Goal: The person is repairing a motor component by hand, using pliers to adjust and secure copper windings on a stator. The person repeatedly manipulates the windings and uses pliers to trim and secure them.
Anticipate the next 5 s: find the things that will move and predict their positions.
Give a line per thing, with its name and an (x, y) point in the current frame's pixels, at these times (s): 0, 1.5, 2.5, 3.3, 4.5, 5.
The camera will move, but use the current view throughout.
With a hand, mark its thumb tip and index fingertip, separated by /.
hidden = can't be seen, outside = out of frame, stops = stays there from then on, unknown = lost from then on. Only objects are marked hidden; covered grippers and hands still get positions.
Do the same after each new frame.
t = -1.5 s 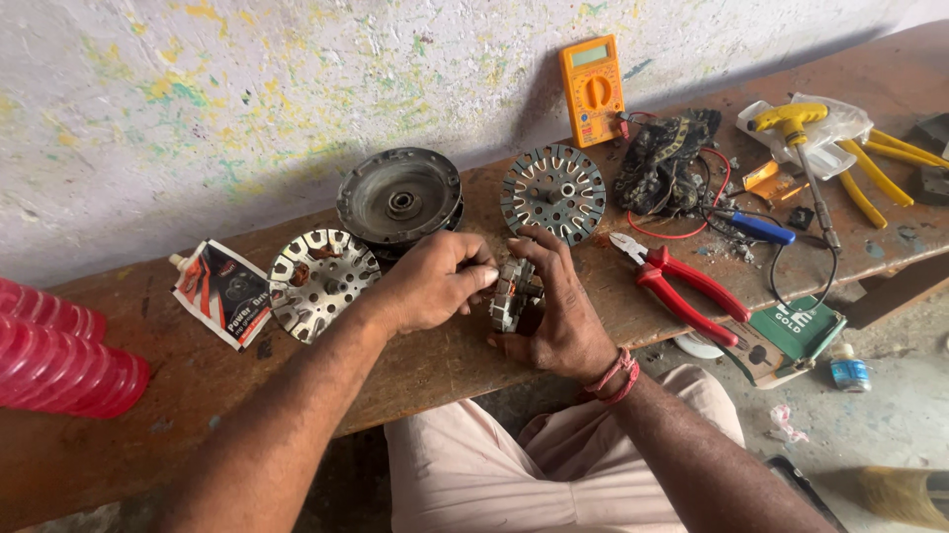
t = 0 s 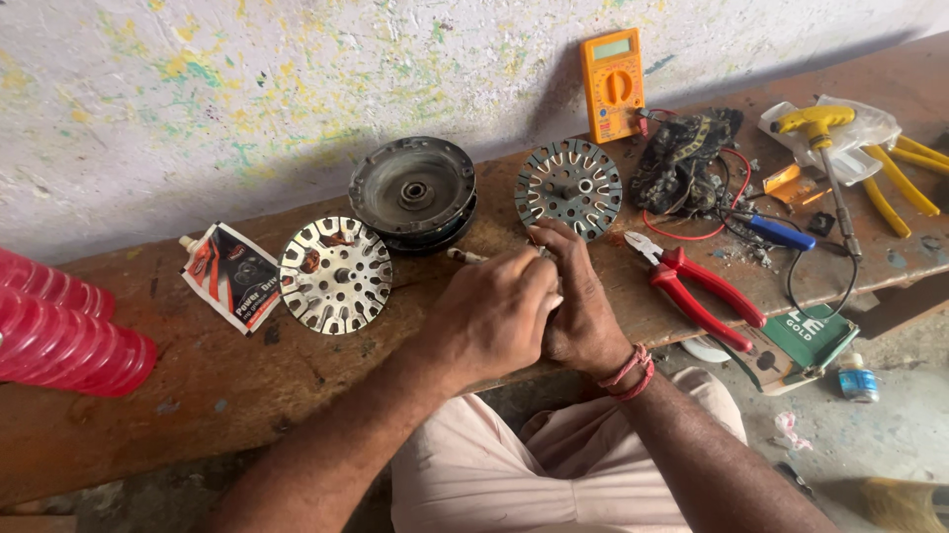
small stator with shaft and copper windings: (534, 269) (532, 276) (545, 273) (497, 270) (500, 271) (505, 273)
left hand: (554, 288)/(539, 289) (517, 246)/(507, 249) (516, 328)/(487, 341) (480, 228)/(506, 222) (481, 236)/(501, 223) (490, 237)/(505, 225)
right hand: (514, 308)/(536, 225) (509, 331)/(540, 221) (528, 331)/(549, 223) (512, 328)/(548, 241) (538, 299)/(528, 286) (540, 297)/(544, 295)

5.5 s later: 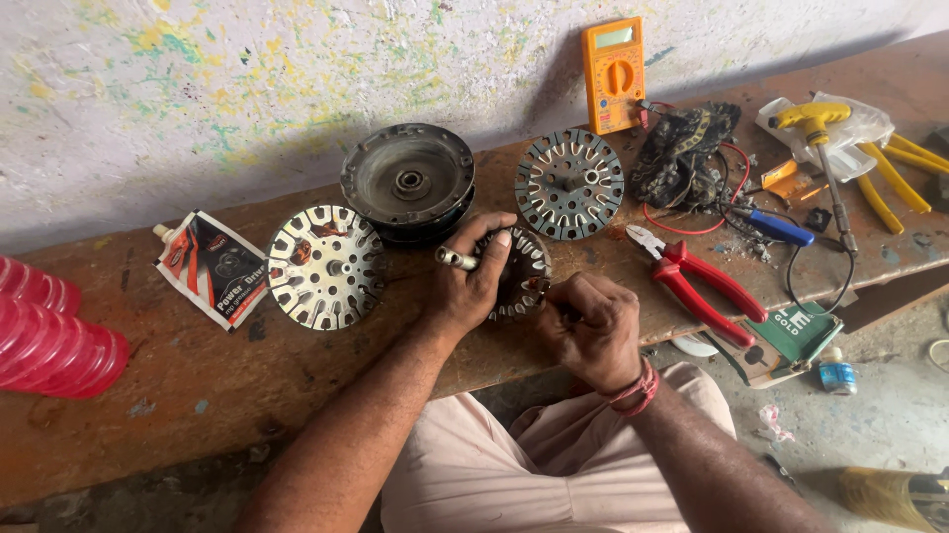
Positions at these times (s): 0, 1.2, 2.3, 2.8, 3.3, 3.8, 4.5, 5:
small stator with shaft and copper windings: (513, 272) (515, 280) (513, 276) (512, 275) (494, 264) (499, 271) (507, 276) (506, 277)
left hand: (506, 236)/(513, 220) (514, 247)/(522, 228) (503, 247)/(519, 228) (505, 251)/(520, 229) (482, 237)/(501, 217) (487, 237)/(506, 220) (496, 244)/(515, 224) (499, 244)/(516, 225)
right hand: (555, 302)/(557, 299) (566, 321)/(564, 282) (583, 303)/(587, 302) (568, 300)/(564, 294) (582, 322)/(580, 321) (583, 363)/(591, 327) (530, 311)/(536, 290) (550, 287)/(556, 284)

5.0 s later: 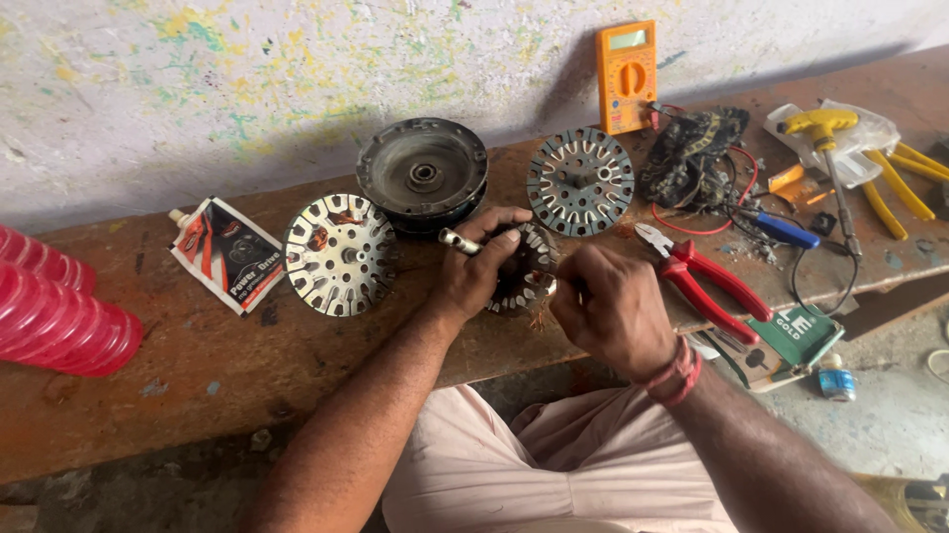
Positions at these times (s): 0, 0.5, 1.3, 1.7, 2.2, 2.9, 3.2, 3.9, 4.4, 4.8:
left hand: (514, 235)/(530, 218) (513, 232)/(528, 216) (518, 235)/(531, 222) (522, 236)/(532, 221) (507, 228)/(528, 222) (505, 227)/(524, 219) (503, 222)/(531, 227) (511, 228)/(536, 242) stops
right hand: (564, 278)/(570, 275) (563, 271)/(581, 251) (527, 304)/(523, 298) (528, 309)/(535, 293) (540, 313)/(546, 267) (571, 283)/(579, 276) (576, 295)/(588, 295) (563, 307)/(566, 300) (549, 329)/(549, 332) (584, 329)/(586, 336)

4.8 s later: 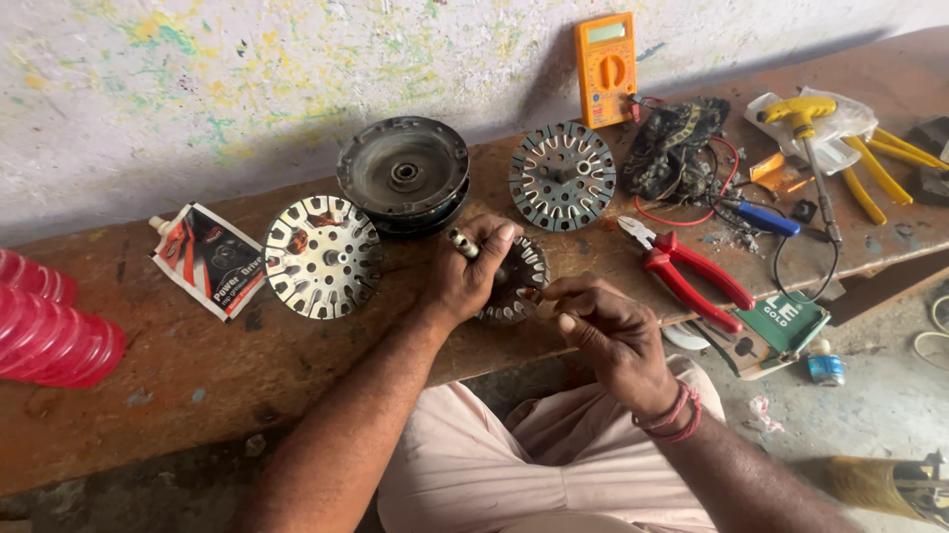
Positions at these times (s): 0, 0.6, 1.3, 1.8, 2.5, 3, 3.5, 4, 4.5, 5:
small stator with shaft and copper windings: (512, 277) (516, 276) (515, 277) (514, 277) (511, 274) (536, 267) (528, 270) (530, 270) stops
left hand: (509, 227)/(519, 237) (511, 227)/(519, 238) (512, 228)/(521, 237) (511, 228)/(521, 239) (474, 213)/(516, 211) (496, 227)/(481, 197) (533, 246)/(533, 255) (527, 251)/(519, 260) (538, 248)/(528, 252) (530, 259)/(526, 266)
right hand: (569, 320)/(572, 327) (549, 332)/(540, 330) (591, 297)/(582, 301) (567, 307)/(564, 316) (469, 333)/(540, 210) (492, 302)/(573, 205) (486, 310)/(564, 209) (487, 313)/(564, 209) stops

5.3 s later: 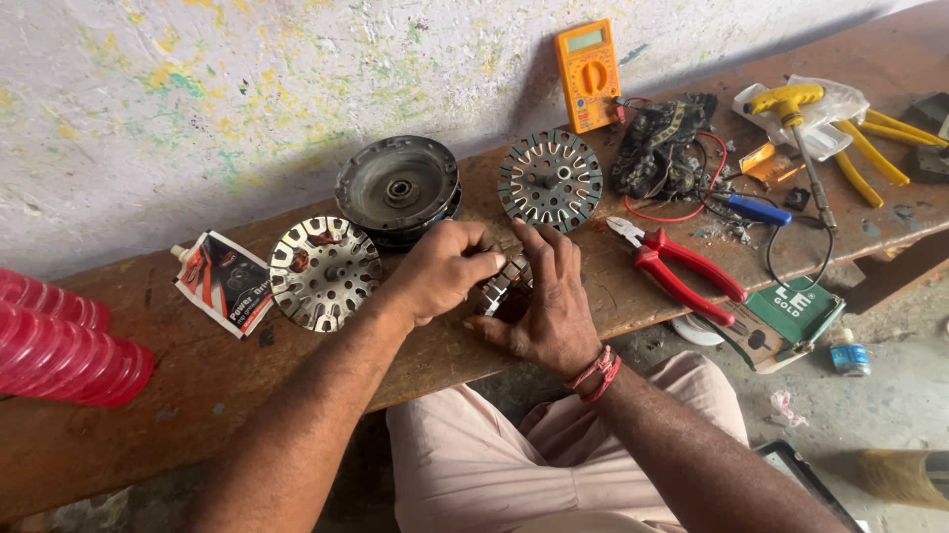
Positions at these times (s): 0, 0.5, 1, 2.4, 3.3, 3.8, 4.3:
left hand: (500, 261)/(491, 273) (501, 269)/(493, 269) (498, 271)/(491, 272) (549, 439)/(537, 412) (528, 307)/(513, 309) (566, 317)/(547, 327) (467, 264)/(455, 265)
right hand: (468, 325)/(520, 221) (470, 327)/(515, 226) (471, 327)/(513, 229) (469, 332)/(513, 226) (492, 311)/(516, 231) (513, 297)/(522, 229) (478, 329)/(521, 224)

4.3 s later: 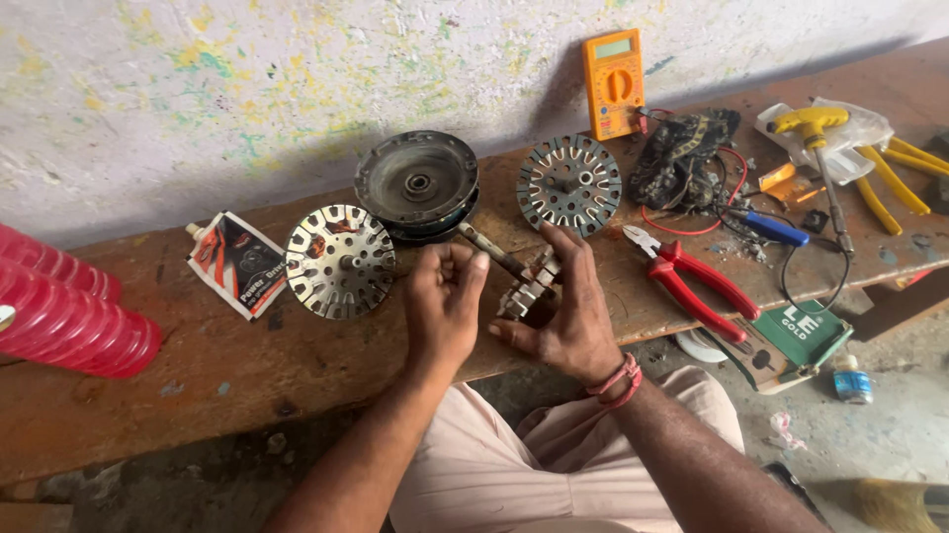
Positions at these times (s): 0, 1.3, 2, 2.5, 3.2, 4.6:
small stator with shaft and copper windings: (531, 283) (518, 277) (526, 282) (512, 287) stops
left hand: (488, 264)/(475, 264) (515, 243)/(515, 229) (528, 246)/(530, 232) (512, 257)/(515, 242) stops
right hand: (494, 329)/(545, 227) (555, 311)/(559, 292) (578, 310)/(569, 298) (596, 299)/(589, 299) (601, 303)/(595, 307) (565, 260)/(543, 265)

